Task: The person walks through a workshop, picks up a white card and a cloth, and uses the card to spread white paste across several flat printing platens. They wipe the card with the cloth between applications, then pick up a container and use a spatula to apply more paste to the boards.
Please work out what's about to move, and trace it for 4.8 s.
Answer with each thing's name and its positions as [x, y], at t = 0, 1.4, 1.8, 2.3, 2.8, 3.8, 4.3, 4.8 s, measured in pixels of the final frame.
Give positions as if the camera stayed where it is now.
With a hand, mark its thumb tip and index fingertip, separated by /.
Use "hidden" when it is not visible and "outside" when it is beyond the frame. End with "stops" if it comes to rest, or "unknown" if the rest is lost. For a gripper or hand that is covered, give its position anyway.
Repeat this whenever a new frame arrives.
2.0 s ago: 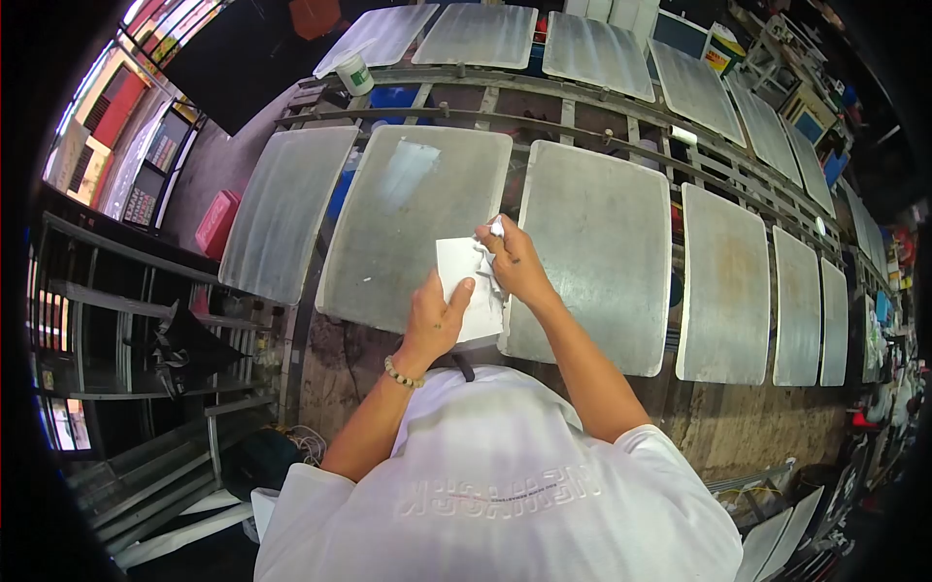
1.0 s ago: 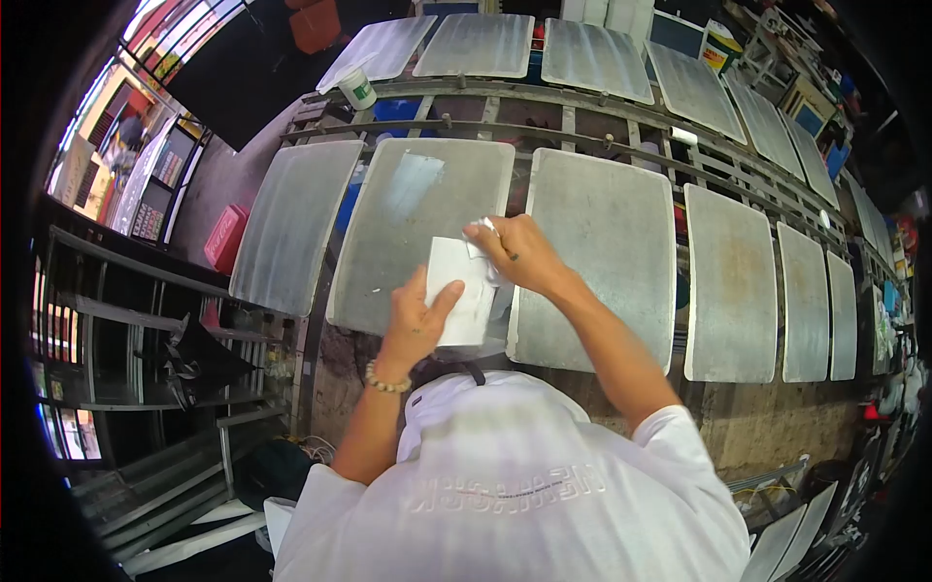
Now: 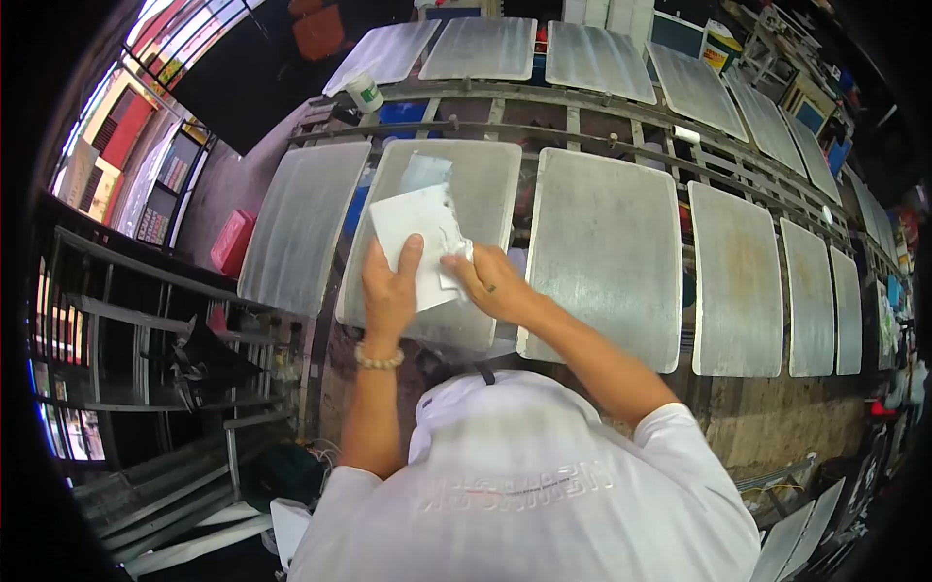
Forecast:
white rectangular card: [417, 244] [488, 301] [445, 263] [436, 255] [422, 246] [372, 239] [385, 260] [369, 203]
crumpled white cloth: [459, 262] [509, 274] [480, 285] [449, 254] [432, 222] [436, 227] [426, 220] [382, 146]
left hand: [403, 232]/[397, 219] [486, 290]/[479, 274] [439, 256]/[436, 252] [425, 239]/[426, 235] [410, 229]/[415, 224] [356, 243]/[361, 228] [367, 260]/[373, 244] [352, 191]/[340, 182]
right hand: [450, 253]/[452, 253] [506, 245]/[507, 254] [492, 255]/[485, 262] [454, 218]/[452, 235] [442, 192]/[445, 214] [423, 201]/[433, 224] [413, 203]/[435, 226] [381, 156]/[374, 159]

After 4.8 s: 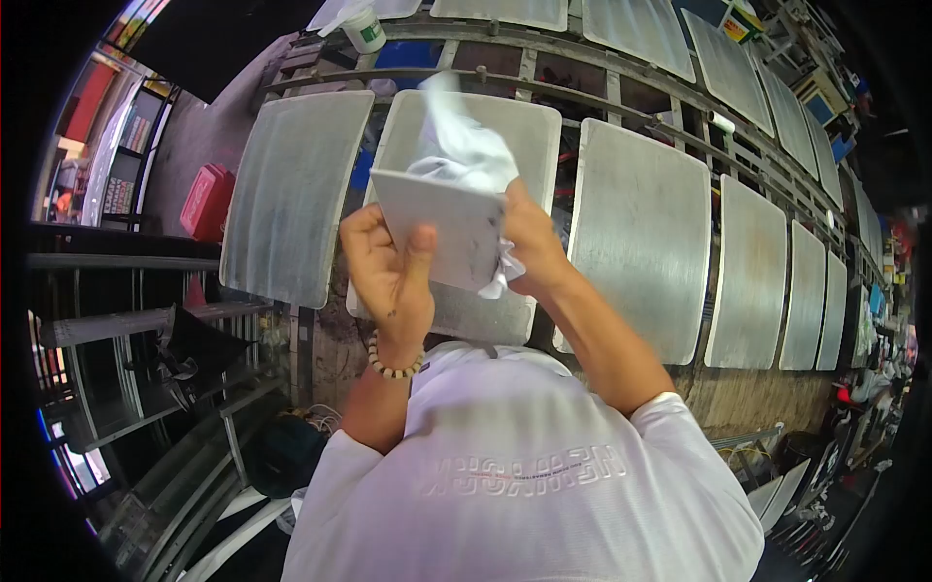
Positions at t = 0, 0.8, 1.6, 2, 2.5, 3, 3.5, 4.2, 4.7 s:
white rectangular card: [441, 233] [458, 194] [530, 178] [582, 255] [432, 276] [428, 283] stops
crumpled white cloth: [469, 153] [506, 177] [587, 216] [622, 207] [611, 282] [616, 370] [588, 436] [614, 302] [648, 290]
white paste tub with green label: [364, 31] [364, 31] [364, 31] [364, 31] [364, 31] [364, 31] [361, 23] [529, 77] [651, 234]
long flat white spatula: [349, 13] [349, 13] [349, 13] [349, 13] [349, 13] [349, 13] [355, 15] [532, 69] [666, 232]
left hand: [429, 229]/[395, 200] [440, 177]/[419, 174] [527, 161]/[511, 161] [581, 236]/[559, 228] [418, 262]/[405, 261] [370, 90]/[355, 84] [383, 23]/[345, 20] [535, 107]/[519, 77] [648, 262]/[637, 213]
right hand: [479, 179]/[446, 164] [532, 150]/[489, 134] [632, 175]/[581, 157] [653, 170]/[622, 168] [640, 238]/[607, 257] [632, 347]/[630, 357] [624, 412]/[617, 433] [626, 291]/[638, 286] [649, 265]/[657, 252]

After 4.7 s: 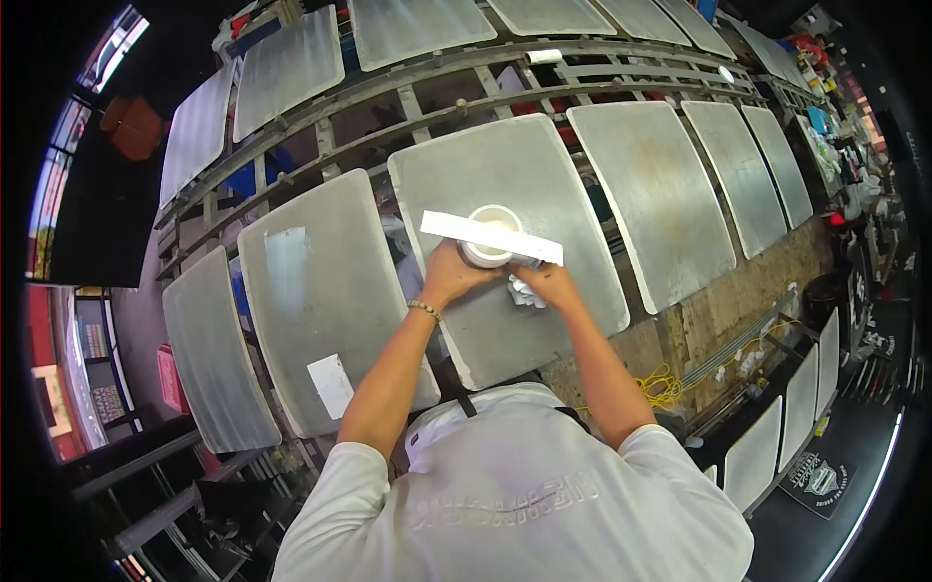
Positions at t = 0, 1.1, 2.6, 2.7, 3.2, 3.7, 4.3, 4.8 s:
crumpled white cloth: [526, 291] [506, 290] [403, 244] [394, 243] [389, 324] [440, 359] [457, 352] [435, 318]
white paste tub with green label: [491, 239] [483, 242] [387, 295] [380, 293] [356, 281] [430, 306] [444, 300] [405, 283]
long flat white spatula: [492, 236] [429, 261] [333, 346] [321, 346] [249, 320] [266, 296] [285, 294] [295, 353]
left hand: [499, 271]/[467, 226] [424, 253]/[417, 235] [332, 351]/[337, 346] [323, 354]/[329, 350] [260, 335]/[262, 331] [288, 316]/[279, 303] [298, 312]/[296, 299] [302, 346]/[307, 331]
right hand: [511, 268]/[516, 246] [478, 279]/[492, 216] [416, 308]/[382, 261] [408, 306]/[375, 258] [373, 311]/[363, 254] [423, 342]/[439, 284] [442, 331]/[459, 274] [429, 305]/[413, 251]

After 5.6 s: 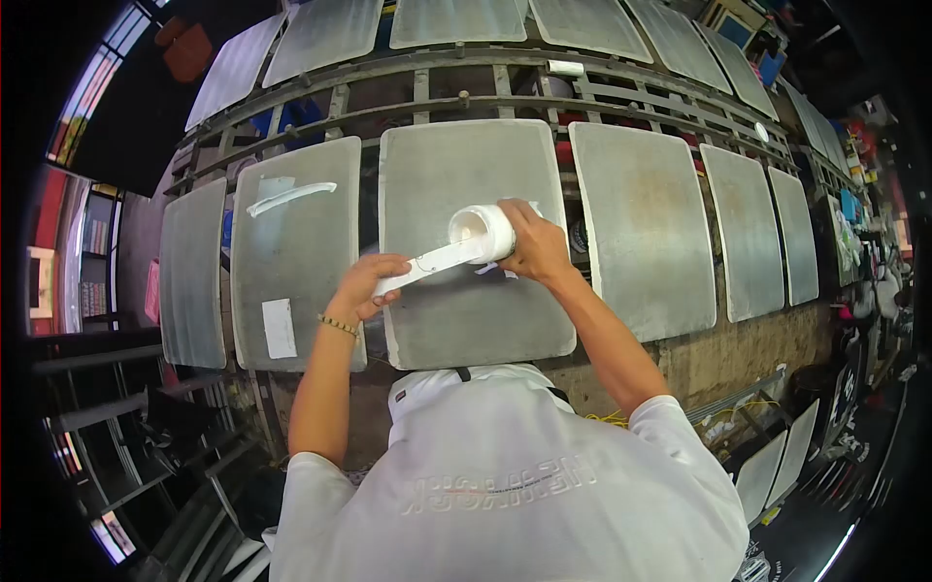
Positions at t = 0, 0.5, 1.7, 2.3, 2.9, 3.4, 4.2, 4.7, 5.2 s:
crumpled white cloth: [498, 269] [513, 249] [578, 300] [569, 312] [582, 312] [630, 261] [645, 240] [621, 259] [653, 213]
white paste tub with green label: [484, 233] [499, 204] [597, 258] [588, 273] [605, 274] [653, 213] [650, 169] stops
long flat white spatula: [433, 263] [421, 223] [463, 194] [434, 206] [399, 206] [412, 212] [662, 162] stops
left hand: [406, 264]/[414, 263] [392, 240]/[404, 238] [447, 223]/[450, 204] [416, 229]/[418, 221] [388, 233]/[385, 226] [402, 242]/[395, 238] [649, 162]/[626, 148] [423, 336]/[420, 334] [433, 330]/[427, 324]
right hand: [501, 259]/[501, 202] [516, 234]/[519, 180] [579, 283]/[611, 245] [571, 298]/[604, 259] [586, 298]/[620, 262] [632, 227]/[666, 213] [647, 208]/[667, 206] [618, 260]/[632, 250] [650, 199]/[660, 191]

